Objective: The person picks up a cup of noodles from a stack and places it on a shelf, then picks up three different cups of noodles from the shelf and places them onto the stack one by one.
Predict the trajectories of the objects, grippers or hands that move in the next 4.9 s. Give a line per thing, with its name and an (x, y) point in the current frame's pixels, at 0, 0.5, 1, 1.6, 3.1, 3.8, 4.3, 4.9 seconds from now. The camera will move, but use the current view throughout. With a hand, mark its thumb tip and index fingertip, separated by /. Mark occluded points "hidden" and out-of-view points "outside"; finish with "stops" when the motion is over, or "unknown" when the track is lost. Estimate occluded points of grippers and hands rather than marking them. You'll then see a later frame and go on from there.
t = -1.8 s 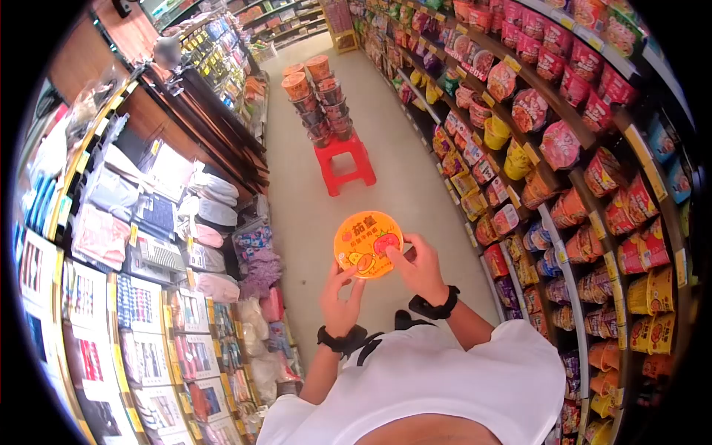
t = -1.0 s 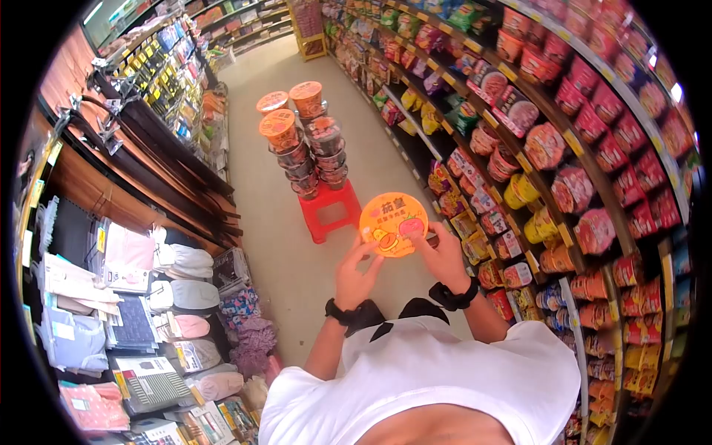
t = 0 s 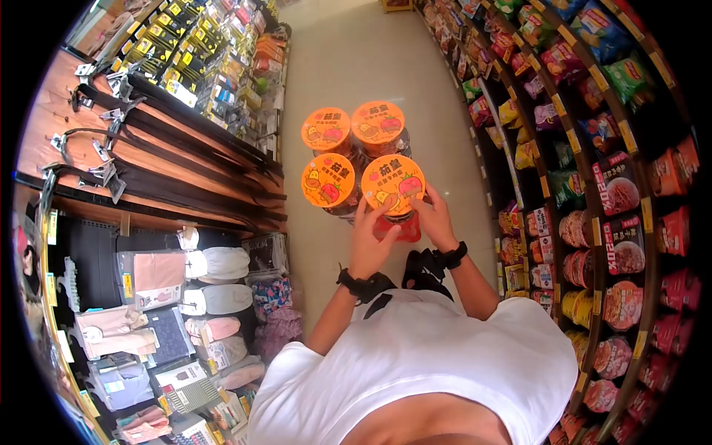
left hand: (395, 225)/(386, 204) (390, 213)/(381, 195) (380, 226)/(376, 208) (409, 312)/(421, 296) outside outside unknown
right hand: (412, 196)/(414, 177) (407, 184)/(408, 167) (404, 189)/(413, 174) (446, 280)/(467, 269) outside outside unknown

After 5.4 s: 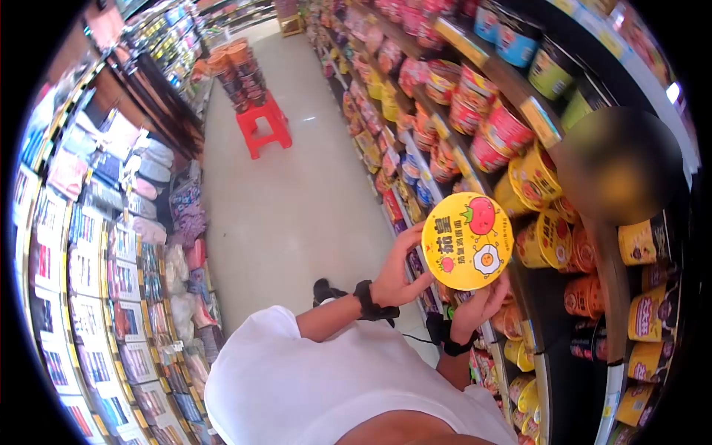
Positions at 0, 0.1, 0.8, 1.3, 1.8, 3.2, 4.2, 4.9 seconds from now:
yellow tomato-egg noodle cup: (467, 240) (427, 221) (214, 155) (190, 106) (176, 98) (203, 33) (215, 36) (187, 33)
left hand: (432, 271)/(424, 228) (399, 257)/(386, 217) (215, 185)/(204, 173) (190, 133)/(181, 128) (178, 116)/(172, 117) (202, 42)/(208, 42) (215, 43)/(221, 44) (194, 67)/(204, 62)
right hand: (486, 277)/(499, 260) (456, 255)/(464, 236) (238, 163)/(242, 154) (209, 112)/(211, 104) (194, 103)/(194, 98) (207, 45)/(214, 42) (217, 42)/(224, 45) (200, 85)/(207, 85)

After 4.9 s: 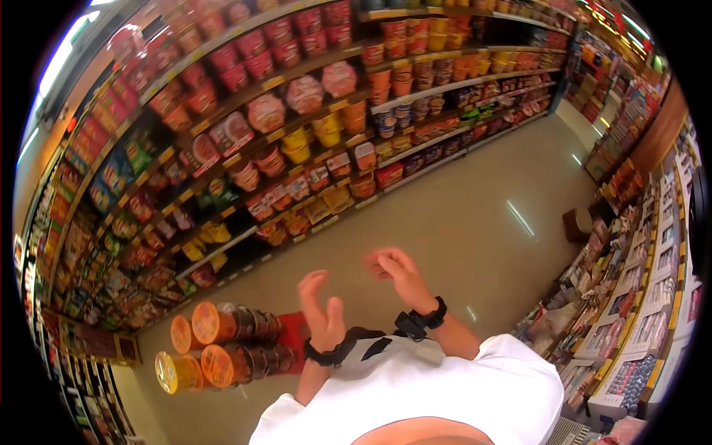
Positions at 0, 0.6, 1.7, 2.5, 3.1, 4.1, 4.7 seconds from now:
yellow tomato-egg noodle cup: hidden (453, 39) (453, 39) (453, 35) (460, 36) (462, 94) (413, 191)
left hand: (326, 296)/(310, 276) (470, 187)/(467, 175) (504, 94)/(495, 88) (468, 41)/(457, 34) (477, 39)/(469, 35) (481, 99)/(477, 99) (430, 192)/(430, 203)
right hand: (383, 252)/(371, 252) (464, 181)/(460, 177) (491, 84)/(488, 83) (471, 41)/(472, 40) (468, 38)/(466, 37) (469, 93)/(460, 87) (406, 175)/(397, 172)

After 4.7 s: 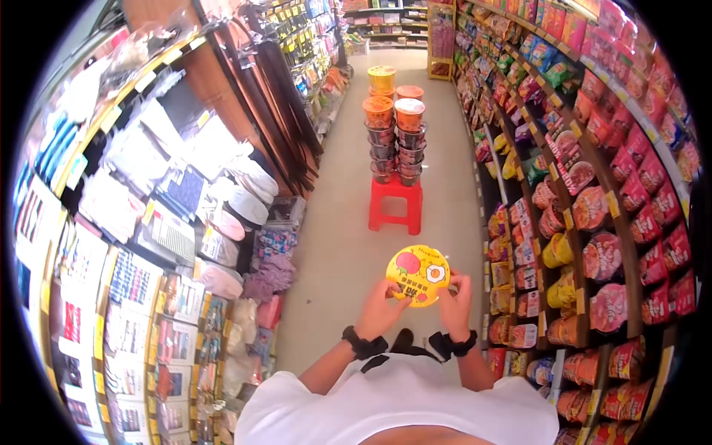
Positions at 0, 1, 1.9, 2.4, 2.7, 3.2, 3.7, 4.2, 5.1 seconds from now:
yellow tomato-egg noodle cup: (418, 276) (423, 90) (411, 73) (409, 74) (408, 79) (407, 72) hidden hidden hidden
left hand: (408, 297)/(396, 286) (417, 107)/(410, 101) (374, 77)/(377, 83) (373, 79)/(376, 86) (373, 80)/(374, 89) (377, 119)/(378, 130) (351, 269)/(353, 274) (354, 366)/(347, 372) outside
right hand: (440, 285)/(448, 276) (449, 107)/(447, 110) (419, 78)/(420, 81) (418, 78)/(421, 83) (420, 77)/(418, 83) (412, 94)/(415, 97) (367, 245)/(350, 248) (363, 368)/(351, 383) outside

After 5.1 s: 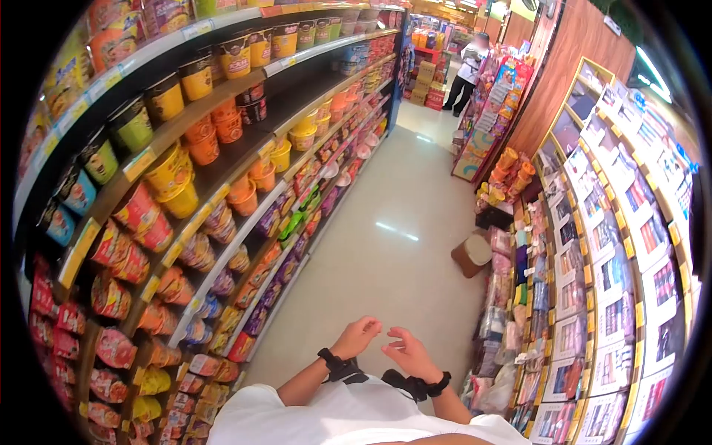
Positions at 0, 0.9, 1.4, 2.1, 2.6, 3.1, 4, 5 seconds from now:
orange-lidded noodle cup: (226, 115) (226, 115) (226, 115) (256, 110) (279, 108) (303, 131) (288, 379) outside
left hand: (378, 325)/(379, 322) (311, 186)/(305, 184) (228, 118)/(223, 119) (237, 125)/(235, 124) (281, 119)/(265, 124) (294, 147)/(292, 153) (308, 381)/(315, 388) outside
right hand: (383, 347)/(390, 328) (332, 188)/(333, 180) (268, 123)/(267, 116) (242, 114)/(238, 115) (295, 106)/(293, 102) (318, 129)/(315, 118) (279, 376)/(264, 367) outside

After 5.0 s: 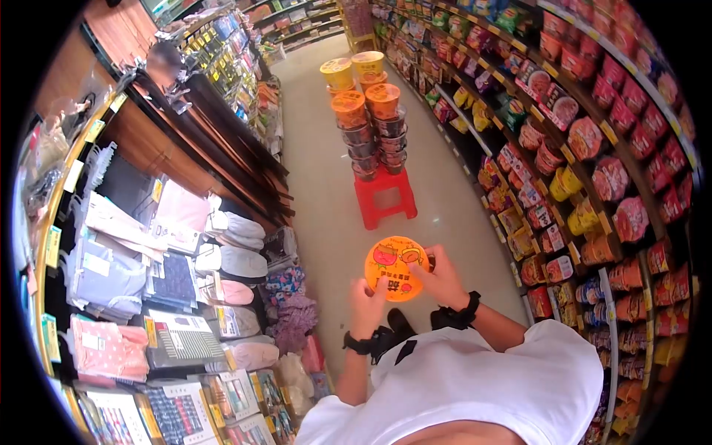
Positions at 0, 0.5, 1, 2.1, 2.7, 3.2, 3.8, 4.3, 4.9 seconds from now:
orange-lidded noodle cup: (397, 269) (367, 198) (337, 121) (343, 82) (354, 96) (408, 224) (481, 356) (535, 417) outside
left hand: (386, 276)/(371, 291) (354, 210)/(344, 218) (332, 139)/(321, 129) (330, 93)/(332, 85) (336, 110)/(341, 95) (378, 218)/(404, 196) (459, 339)/(486, 327) (524, 403)/(545, 394) outside/(584, 434)
right hand: (411, 263)/(420, 253) (376, 190)/(387, 185) (347, 121)/(356, 119) (344, 84)/(361, 81) (349, 99)/(375, 99) (389, 234)/(419, 258) (465, 363)/(476, 386) (522, 424)/(522, 436) outside

